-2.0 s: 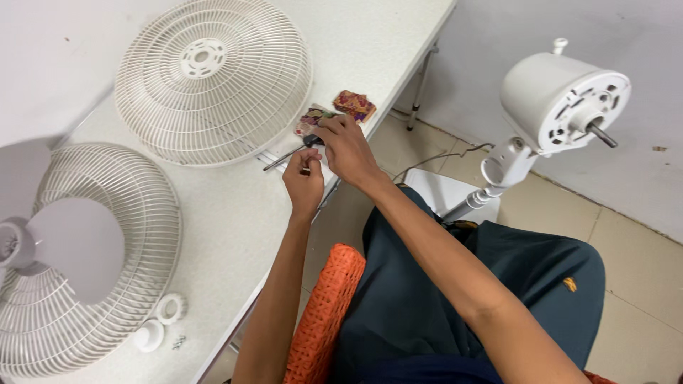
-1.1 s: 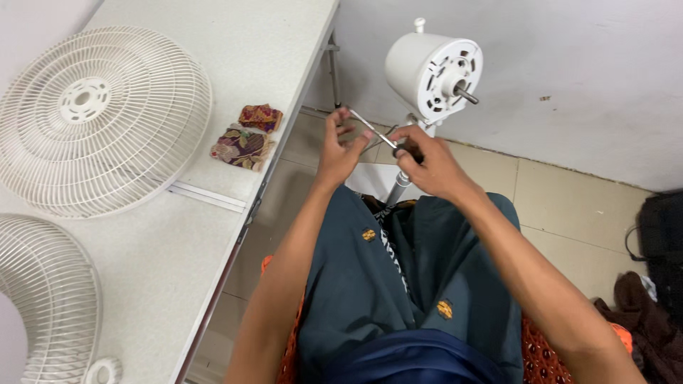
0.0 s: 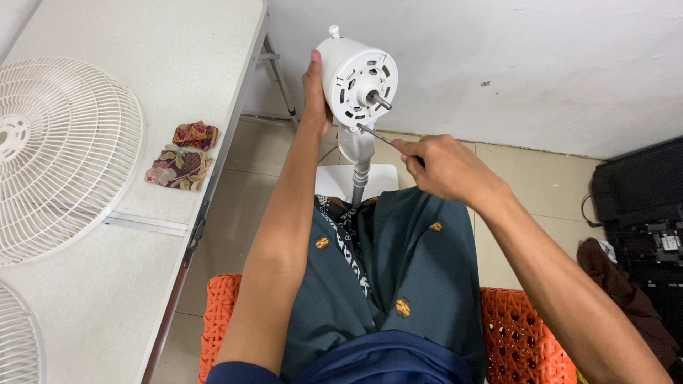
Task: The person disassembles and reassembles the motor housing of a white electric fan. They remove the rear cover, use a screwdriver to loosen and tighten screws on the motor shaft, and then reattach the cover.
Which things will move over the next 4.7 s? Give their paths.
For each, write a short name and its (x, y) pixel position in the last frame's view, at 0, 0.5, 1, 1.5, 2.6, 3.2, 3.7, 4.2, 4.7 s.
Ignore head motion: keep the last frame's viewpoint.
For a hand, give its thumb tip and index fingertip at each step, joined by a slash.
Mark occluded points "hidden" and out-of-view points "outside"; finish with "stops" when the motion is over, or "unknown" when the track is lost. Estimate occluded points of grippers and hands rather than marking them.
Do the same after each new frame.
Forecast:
screwdriver with black and red handle: (401, 149) (402, 133) (407, 131) (403, 132) (402, 134) (394, 136) (397, 135) (409, 132) (422, 122)
white fan motor housing on stand: (357, 82) (362, 69) (371, 69) (367, 69) (370, 67) (363, 69) (366, 71) stops
left hand: (314, 53)/(339, 58) (323, 38)/(332, 51) (325, 35)/(338, 46) (323, 35)/(334, 48) (329, 34)/(321, 51) (324, 36)/(317, 51) (329, 35)/(320, 45) (330, 40)/(321, 47) (330, 41)/(319, 47)
right hand: (409, 155)/(394, 142) (406, 150)/(398, 133) (410, 143)/(403, 129) (403, 143)/(397, 131) (404, 147)/(400, 131) (402, 149)/(394, 132) (403, 146)/(395, 136) (414, 137)/(405, 130) (421, 128)/(416, 121)

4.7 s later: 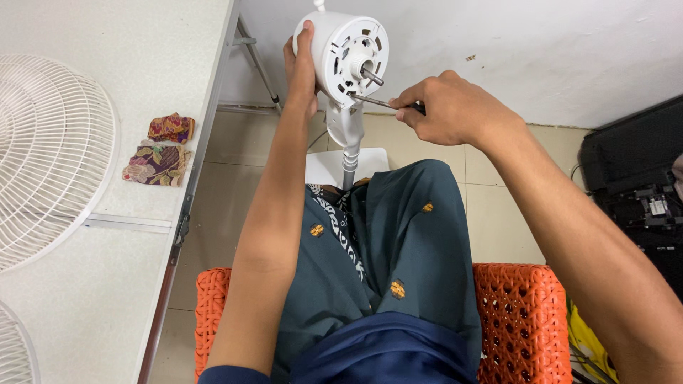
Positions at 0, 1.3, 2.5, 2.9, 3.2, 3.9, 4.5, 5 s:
screwdriver with black and red handle: (403, 107) (372, 129) (358, 129) (358, 133) (356, 135) (379, 139) (390, 147) (384, 152)
white fan motor housing on stand: (347, 57) (341, 58) (344, 63) (347, 62) (346, 61) (361, 62) stops
left hand: (306, 27)/(297, 35) (294, 30)/(301, 37) (297, 28)/(310, 31) (299, 28)/(309, 31) (299, 25)/(313, 30) (315, 25)/(319, 36) (331, 28)/(325, 31) (326, 29)/(321, 37)
right hand: (403, 113)/(398, 106) (367, 135)/(368, 123) (350, 135)/(352, 126) (353, 139)/(354, 126) (350, 141)/(351, 126) (371, 142)/(372, 128) (382, 151)/(378, 148) (381, 148)/(386, 174)

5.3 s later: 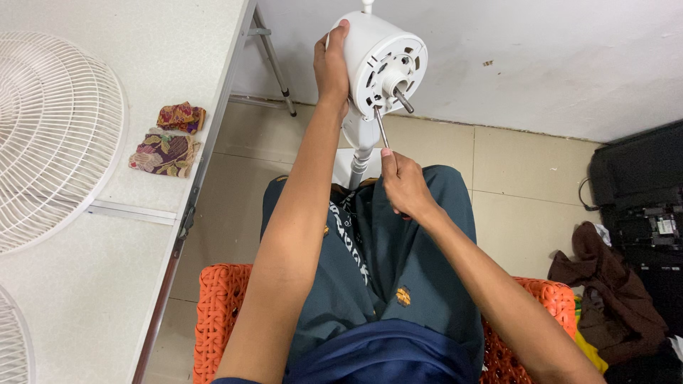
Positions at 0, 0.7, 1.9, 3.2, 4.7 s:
screwdriver with black and red handle: (388, 156) (371, 151) (393, 145) (372, 145) (401, 130)
white fan motor housing on stand: (383, 63) (361, 59) (356, 60) (350, 59) (343, 58)
left hand: (342, 24)/(337, 32) (316, 24)/(320, 38) (311, 29)/(307, 45) (303, 30)/(306, 41) (300, 34)/(301, 43)
right hand: (386, 149)/(388, 178) (367, 142)/(368, 174) (383, 130)/(396, 166) (366, 132)/(368, 169) (392, 119)/(408, 155)

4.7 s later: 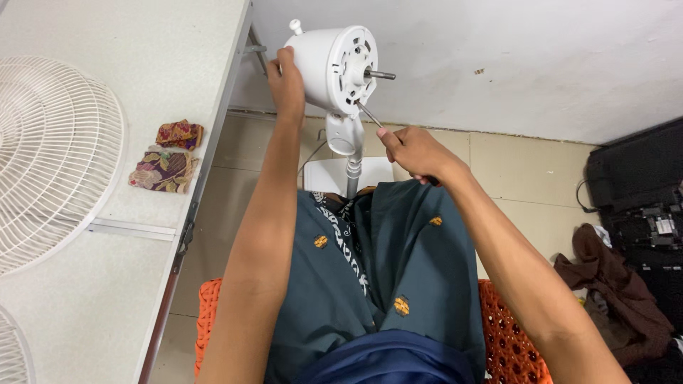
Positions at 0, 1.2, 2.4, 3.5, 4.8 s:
screwdriver with black and red handle: (392, 138) (363, 147) (355, 149) (405, 154) (86, 277)
white fan motor housing on stand: (333, 69) (327, 72) (326, 70) (333, 73) (304, 94)
left hand: (289, 48)/(291, 56) (283, 40)/(286, 53) (278, 40)/(288, 52) (286, 43)/(290, 53) (37, 281)/(55, 270)
right hand: (382, 128)/(399, 162) (356, 136)/(364, 163) (348, 139)/(351, 167) (391, 151)/(408, 176) (126, 273)/(114, 259)

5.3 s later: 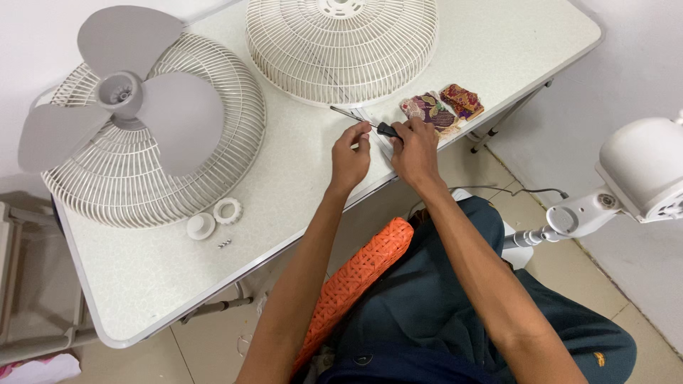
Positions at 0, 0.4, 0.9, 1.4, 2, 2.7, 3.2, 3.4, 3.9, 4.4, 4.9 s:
screwdriver with black and red handle: (379, 127) (401, 126) (376, 131) stops
white fan motor housing on stand: (646, 167) (646, 167) (646, 167) (646, 167) (680, 196) outside outside outside outside outside outside
left hand: (365, 136)/(369, 123) (394, 147)/(399, 126) (494, 164)/(501, 139) (609, 227)/(582, 164) (597, 192)/(614, 163) (615, 213)/(607, 178) (621, 201)/(623, 181) (618, 197)/(615, 190) (617, 196)/(614, 179) (619, 196)/(617, 179) (548, 206)/(543, 204)
right hand: (395, 142)/(393, 128) (412, 140)/(412, 126) (513, 184)/(514, 175) outside (623, 229)/(646, 230) (635, 226)/(649, 216) (677, 226)/(676, 213) (678, 226)/outside (679, 228)/outside (681, 229)/outside (582, 246)/(565, 251)

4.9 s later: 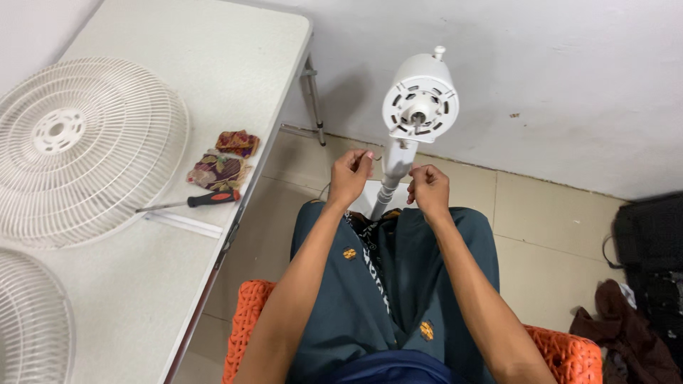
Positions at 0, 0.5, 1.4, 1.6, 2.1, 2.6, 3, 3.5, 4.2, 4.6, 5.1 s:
screwdriver with black and red handle: (190, 202) (190, 202) (190, 202) (190, 202) (190, 202) (190, 202) (190, 202) (190, 202) (190, 202) (186, 214) (243, 202)
left hand: (370, 154)/(369, 153) (244, 179)/(246, 153) outside outside outside outside (172, 293)/(171, 291) (186, 267)/(182, 263) (192, 248)/(184, 237) (164, 238)/(163, 240) (231, 213)/(231, 206)
right hand: (414, 164)/(409, 175) (271, 175)/(255, 161) outside outside outside outside (178, 270)/(171, 267) (188, 260)/(174, 254) (195, 236)/(192, 228) (185, 226)/(177, 211) (237, 209)/(232, 194)

